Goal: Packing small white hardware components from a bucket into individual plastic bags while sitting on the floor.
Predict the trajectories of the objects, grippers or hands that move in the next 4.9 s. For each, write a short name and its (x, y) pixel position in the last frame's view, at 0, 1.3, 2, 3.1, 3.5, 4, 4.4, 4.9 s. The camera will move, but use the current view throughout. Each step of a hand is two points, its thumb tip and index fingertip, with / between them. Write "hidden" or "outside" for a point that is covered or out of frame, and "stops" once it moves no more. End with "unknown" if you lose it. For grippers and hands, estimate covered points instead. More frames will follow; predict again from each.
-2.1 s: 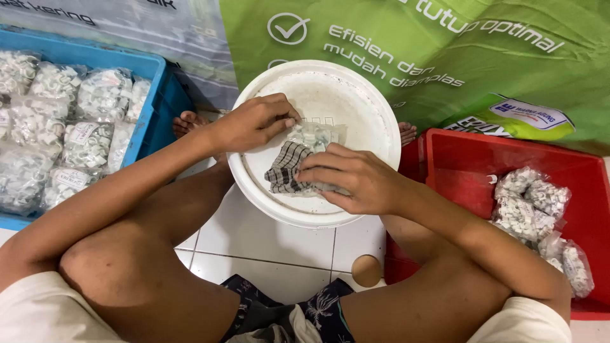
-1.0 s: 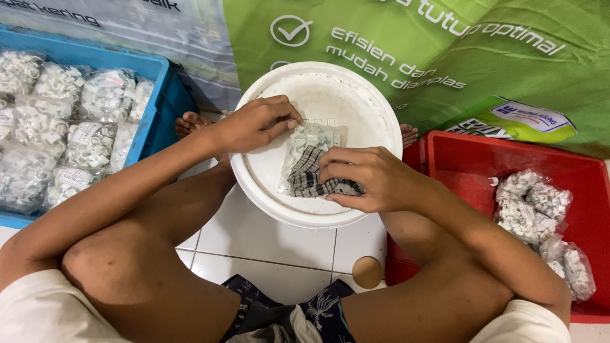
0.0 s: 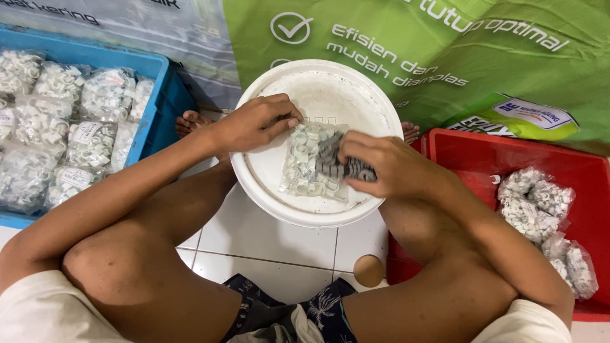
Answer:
gray checkered cloth: (340, 160) (344, 168) (344, 186) (318, 183) (325, 167) (328, 164) (308, 184) (291, 194)
left hand: (297, 121)/(300, 123) (296, 123)/(291, 124) (293, 121)/(287, 120) stops
right hand: (348, 181)/(339, 163) (354, 186)/(347, 177) (354, 197)/(339, 190) (335, 195)/(312, 190) (341, 180)/(317, 174) (342, 178)/(323, 172) (326, 198)/(307, 193) (309, 210)/(292, 204)

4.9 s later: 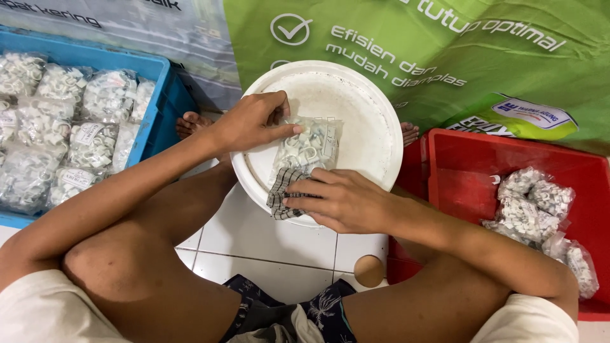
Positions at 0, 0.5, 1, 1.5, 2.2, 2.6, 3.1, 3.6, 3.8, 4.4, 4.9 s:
gray checkered cloth: (291, 193) (304, 180) (320, 176) (326, 150) (321, 156) (321, 148) (304, 158) (295, 149) (288, 166) (336, 131) (343, 126)
right hand: (309, 209)/(292, 203) (323, 195)/(306, 188) (334, 190)/(319, 184) (338, 164)/(324, 154) (334, 170)/(318, 158) (335, 165)/(317, 153) (325, 174)/(304, 166) (312, 163)/(297, 154) (305, 179)/(286, 176) (346, 146)/(331, 132) (352, 138)/(337, 123)

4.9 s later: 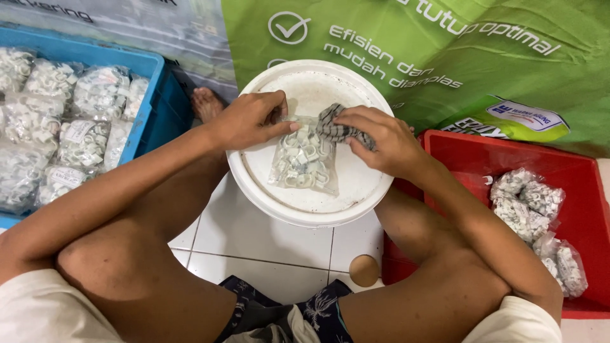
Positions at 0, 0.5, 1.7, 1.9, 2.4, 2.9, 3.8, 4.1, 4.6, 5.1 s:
gray checkered cloth: (341, 127) (338, 123) (315, 126) (313, 128) (308, 121) (306, 130) (329, 113) (322, 112) (322, 114) (338, 116)
left hand: (295, 127)/(281, 116) (295, 126)/(281, 115) (284, 112)/(276, 116) stops
right hand: (350, 138)/(335, 123) (346, 137)/(333, 120) (327, 142)/(313, 128) (326, 140)/(312, 128) (325, 136)/(309, 122) (324, 145)/(305, 134) (339, 124)/(324, 112) (333, 123)/(318, 109) (332, 127)/(316, 112) (347, 127)/(335, 114)

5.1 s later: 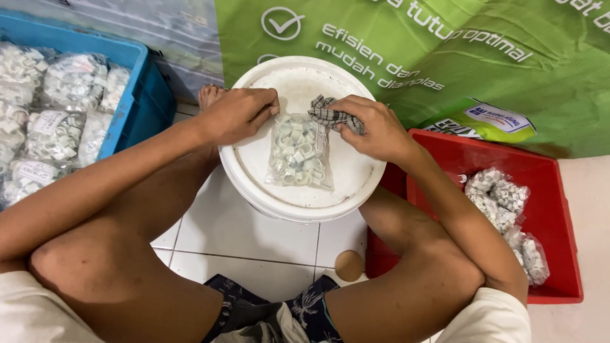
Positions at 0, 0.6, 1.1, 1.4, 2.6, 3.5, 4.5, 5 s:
gray checkered cloth: (332, 113) (326, 115) (293, 116) (283, 120) (309, 153) (324, 156) (318, 160) (319, 163)
left hand: (275, 110)/(268, 114) (276, 112)/(268, 114) (268, 113)/(269, 115) (263, 115)/(276, 108) (276, 112)/(266, 118) (275, 113)/(265, 118) (284, 139)/(269, 119) (285, 140)/(270, 118)
right hand: (341, 125)/(329, 111) (334, 128)/(324, 112) (307, 130)/(291, 116) (300, 138)/(283, 125) (322, 171)/(302, 158) (328, 171)/(321, 159) (324, 177)/(317, 165) (324, 178)/(318, 168)

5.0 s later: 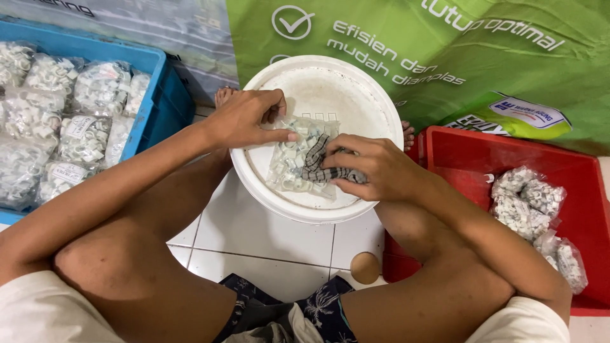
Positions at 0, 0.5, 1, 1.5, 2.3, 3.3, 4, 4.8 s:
gray checkered cloth: (327, 163) (323, 162) (327, 150) (320, 146) (326, 153) (304, 161) (302, 166) (335, 164)
right hand: (333, 178)/(327, 168) (332, 180)/(323, 169) (336, 165)/(324, 154) (330, 161)/(315, 151) (334, 171)/(324, 158) (319, 175)/(302, 171) (316, 184)/(301, 178) (348, 175)/(333, 171)

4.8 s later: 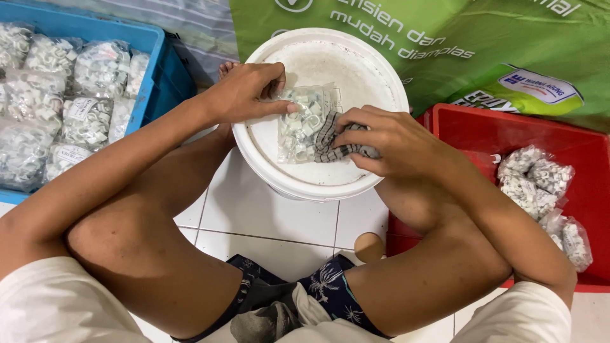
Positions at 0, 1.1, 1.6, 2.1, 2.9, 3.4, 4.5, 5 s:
gray checkered cloth: (338, 139) (328, 127) (314, 138) (300, 145) (303, 142) (305, 114) (316, 122) (323, 118)
right hand: (352, 150)/(337, 147) (342, 142)/(325, 133) (327, 158)/(317, 152) (315, 164)/(297, 156) (318, 159)/(300, 150) (319, 134)/(303, 117) (329, 142)/(313, 127) (334, 140)/(319, 125)

